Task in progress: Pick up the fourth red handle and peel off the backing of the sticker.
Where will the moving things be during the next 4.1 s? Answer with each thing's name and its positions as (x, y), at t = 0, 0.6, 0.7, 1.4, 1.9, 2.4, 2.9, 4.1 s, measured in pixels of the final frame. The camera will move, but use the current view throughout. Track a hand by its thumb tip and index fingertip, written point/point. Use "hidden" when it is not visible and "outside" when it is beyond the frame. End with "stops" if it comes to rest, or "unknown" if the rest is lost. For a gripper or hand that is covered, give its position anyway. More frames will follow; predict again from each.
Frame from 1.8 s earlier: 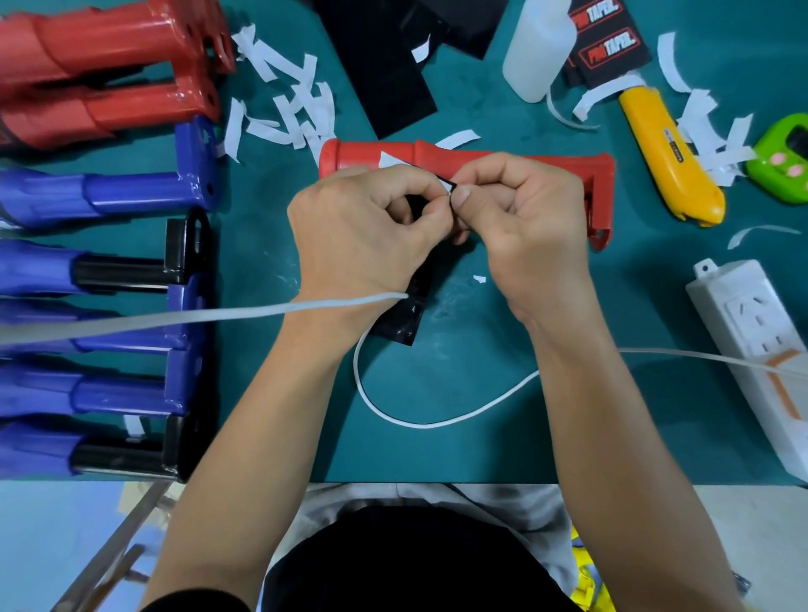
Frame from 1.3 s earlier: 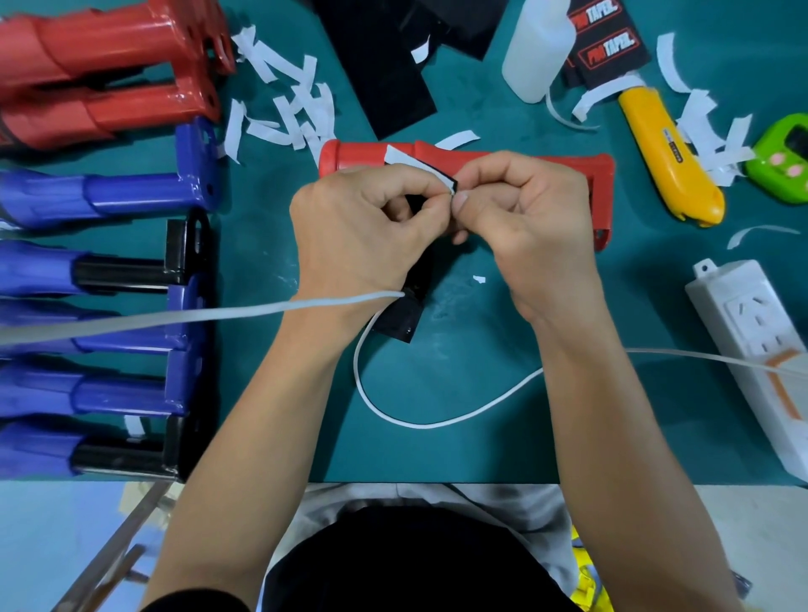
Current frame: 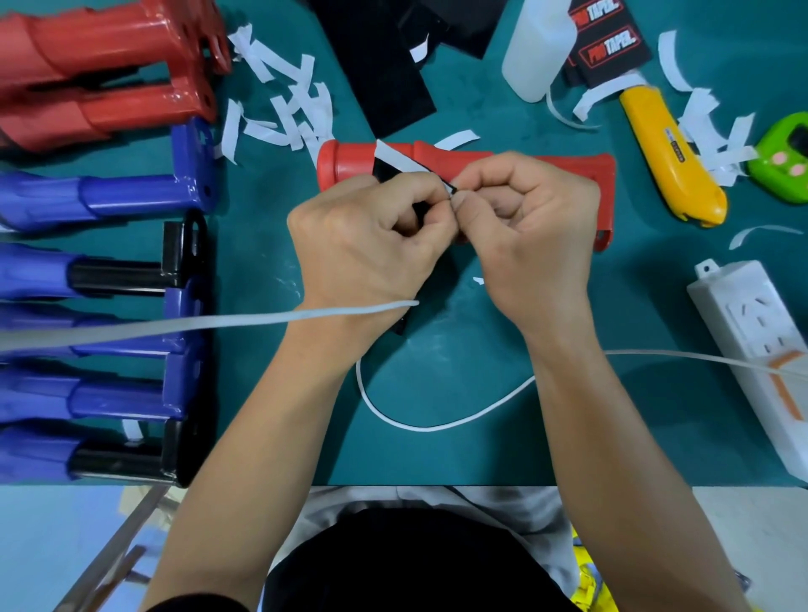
black rectangular sticker: (419, 225) (415, 220) (409, 221) (409, 223) (403, 222) (402, 221) (404, 222) (410, 221)
white backing strip: (410, 164) (429, 157) (429, 157) (420, 163) (421, 166) (422, 166) (421, 169) (429, 163)
left hand: (423, 194)/(430, 211) (428, 182)/(441, 178) (430, 183)/(439, 188) (422, 197)/(434, 205) (430, 200)/(444, 188) (426, 200)/(441, 193) (427, 201)/(440, 183) (432, 197)/(450, 187)

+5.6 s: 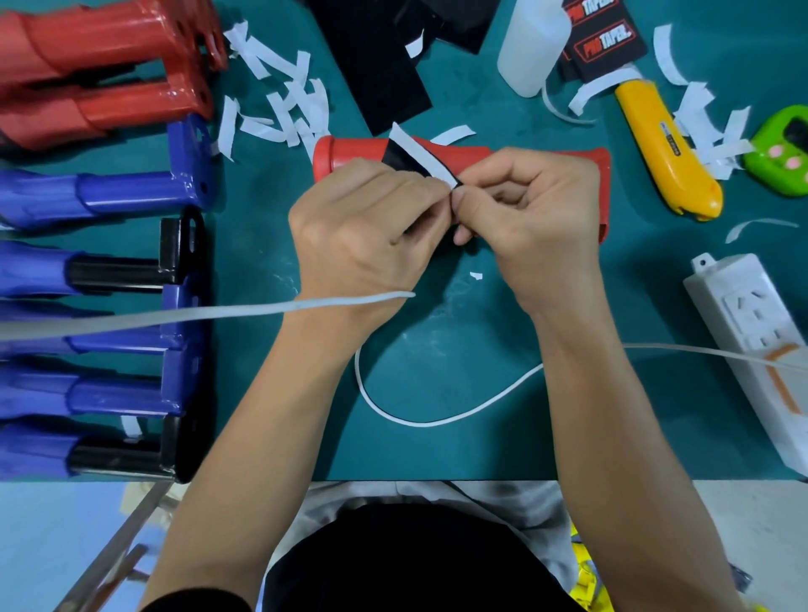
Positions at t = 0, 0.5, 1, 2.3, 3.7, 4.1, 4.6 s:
black rectangular sticker: (414, 227) (408, 221) (404, 216) (405, 216) (407, 215) (433, 238) (435, 237)

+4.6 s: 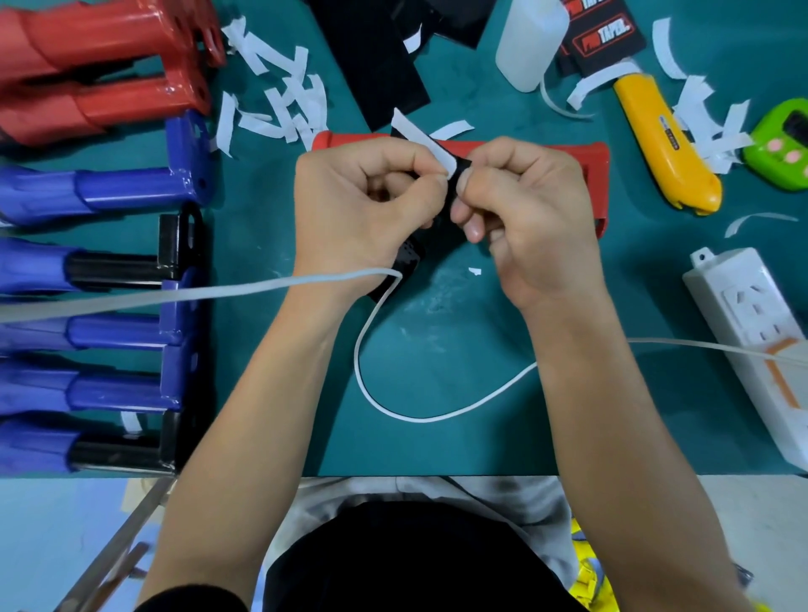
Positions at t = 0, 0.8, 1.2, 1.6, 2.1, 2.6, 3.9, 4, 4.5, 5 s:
black rectangular sticker: (433, 232) (425, 215) (406, 216) (411, 221) (416, 214) (423, 218) (441, 233) (441, 239) (434, 256) (429, 255)
white backing strip: (425, 140) (420, 147) (407, 146) (436, 129) (428, 146) (457, 147) (482, 179) (485, 187) (484, 213) (480, 222)
left hand: (426, 181)/(440, 174) (434, 188)/(446, 202) (434, 183)/(452, 158) (422, 210)/(458, 196) (400, 152)/(394, 113) (415, 170)/(413, 151) (427, 167)/(434, 143) (429, 174)/(440, 153) (416, 188)/(423, 189) (407, 199)/(416, 201)
right hand: (457, 188)/(459, 185) (454, 198)/(456, 192) (467, 180)/(445, 172) (471, 149)/(468, 166) (487, 142)/(456, 166) (517, 141)/(516, 129) (463, 167)/(455, 176) (461, 171)/(453, 184) (456, 187)/(456, 207) (455, 188)/(451, 211)

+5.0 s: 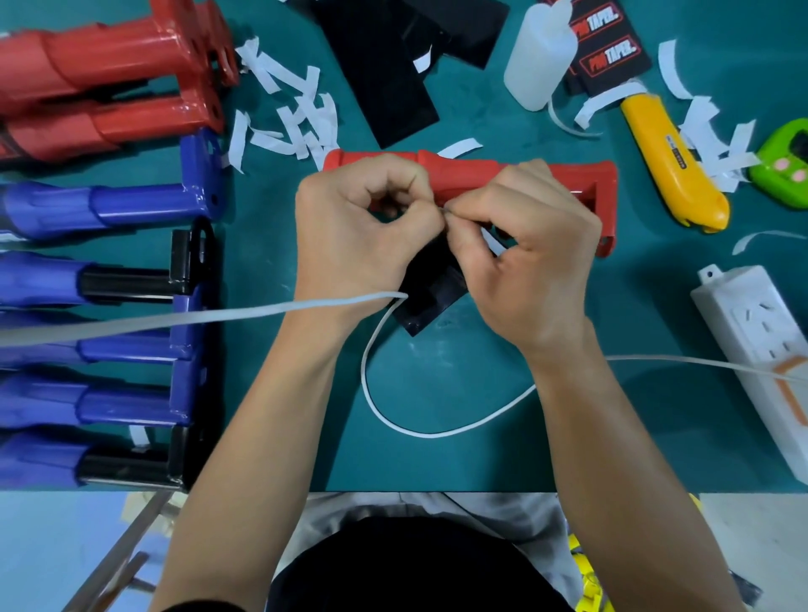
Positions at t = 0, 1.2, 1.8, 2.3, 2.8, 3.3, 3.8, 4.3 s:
black rectangular sticker: (438, 271) (445, 254) (453, 268) (458, 285) (457, 281) (457, 281) (448, 260) (448, 262)
white backing strip: (490, 240) (431, 171) (447, 188) (454, 199) (447, 204) (448, 205) (440, 184) (438, 186)
left hand: (417, 217)/(426, 218) (421, 162)/(431, 180) (429, 189)/(440, 191) (436, 209)/(448, 211) (436, 213)/(449, 211) (432, 220)/(445, 225) (427, 204)/(445, 204) (426, 197)/(440, 196)
right hand: (465, 206)/(461, 228) (469, 198)/(455, 203) (467, 205)/(457, 222) (470, 214)/(467, 236) (465, 211)/(466, 231) (462, 217)/(459, 231) (450, 199)/(460, 187) (453, 201)/(450, 196)

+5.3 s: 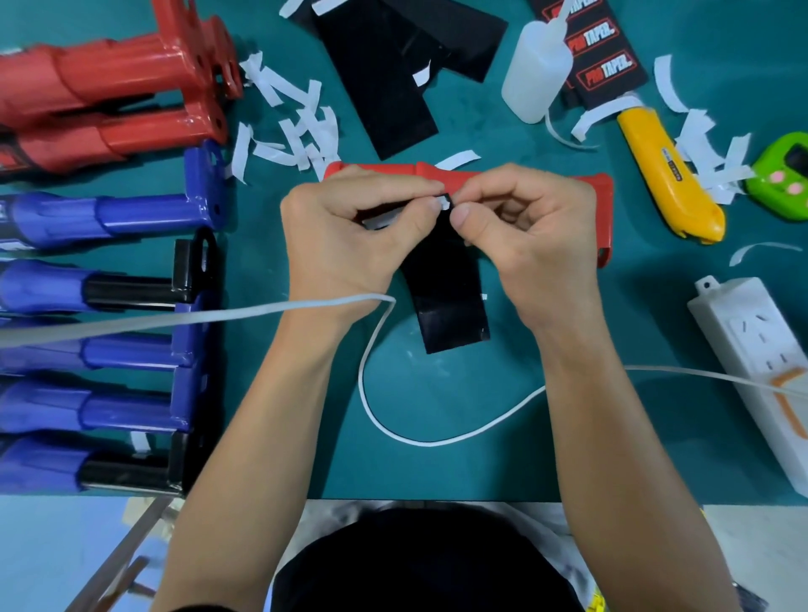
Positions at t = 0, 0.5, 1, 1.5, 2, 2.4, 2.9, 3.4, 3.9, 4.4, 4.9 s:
black rectangular sticker: (442, 274) (438, 278) (441, 278) (441, 275) (443, 279) (445, 279) (440, 275) (445, 274) (447, 280) (450, 283) (462, 252)
white backing strip: (401, 213) (403, 218) (409, 221) (433, 205) (415, 217) (409, 221) (397, 208) (438, 200) (446, 207) (447, 207) (398, 170)
left hand: (430, 192)/(435, 173) (432, 206)/(442, 190) (439, 213)/(454, 200) (430, 204)/(435, 195) (437, 212)/(451, 203) (440, 210)/(455, 192) (430, 199)/(441, 181) (437, 196)/(427, 207) (426, 200)/(436, 197) (421, 216)/(429, 226) (355, 178)/(364, 165)
right hand: (451, 212)/(452, 207) (442, 221)/(446, 223) (455, 231)/(450, 234) (441, 220)/(443, 210) (448, 227)/(451, 223) (454, 226)/(453, 222) (448, 221)/(442, 204) (453, 206)/(456, 203) (451, 216)/(447, 215) (457, 215)/(449, 213) (495, 188)/(498, 184)

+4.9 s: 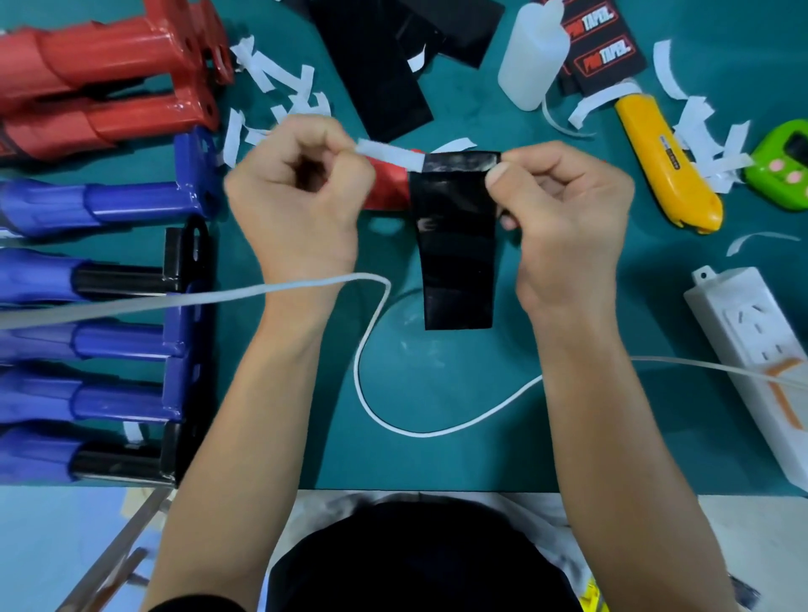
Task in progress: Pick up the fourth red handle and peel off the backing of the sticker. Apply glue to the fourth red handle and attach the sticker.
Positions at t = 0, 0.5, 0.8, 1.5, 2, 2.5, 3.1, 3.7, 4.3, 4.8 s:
black rectangular sticker: (456, 240) (459, 224) (451, 247) (425, 291) (419, 308) stops
red plastic handle: (399, 187) (399, 187) (399, 187) (399, 187) (446, 171) (453, 139) (465, 128) (447, 131) (431, 135) (427, 127)
white glue squeeze bottle: (534, 57) (534, 57) (534, 57) (534, 57) (534, 57) (509, 29) (466, 182) (523, 107) (510, 44) hidden
left hand: (347, 164)/(355, 150) (261, 146)/(238, 80) (267, 143)/(221, 73) (320, 155)/(331, 136) (359, 231)/(337, 135) (367, 183)/(343, 128) (369, 169)/(345, 131) stops
right hand: (489, 175)/(492, 170) (495, 177)/(496, 164) (487, 209)/(467, 168) (432, 259)/(434, 263) (587, 89)/(622, 21) (509, 33)/outside (426, 154)/(455, 54) (485, 133)/(520, 78) (454, 47)/(466, 19) unknown

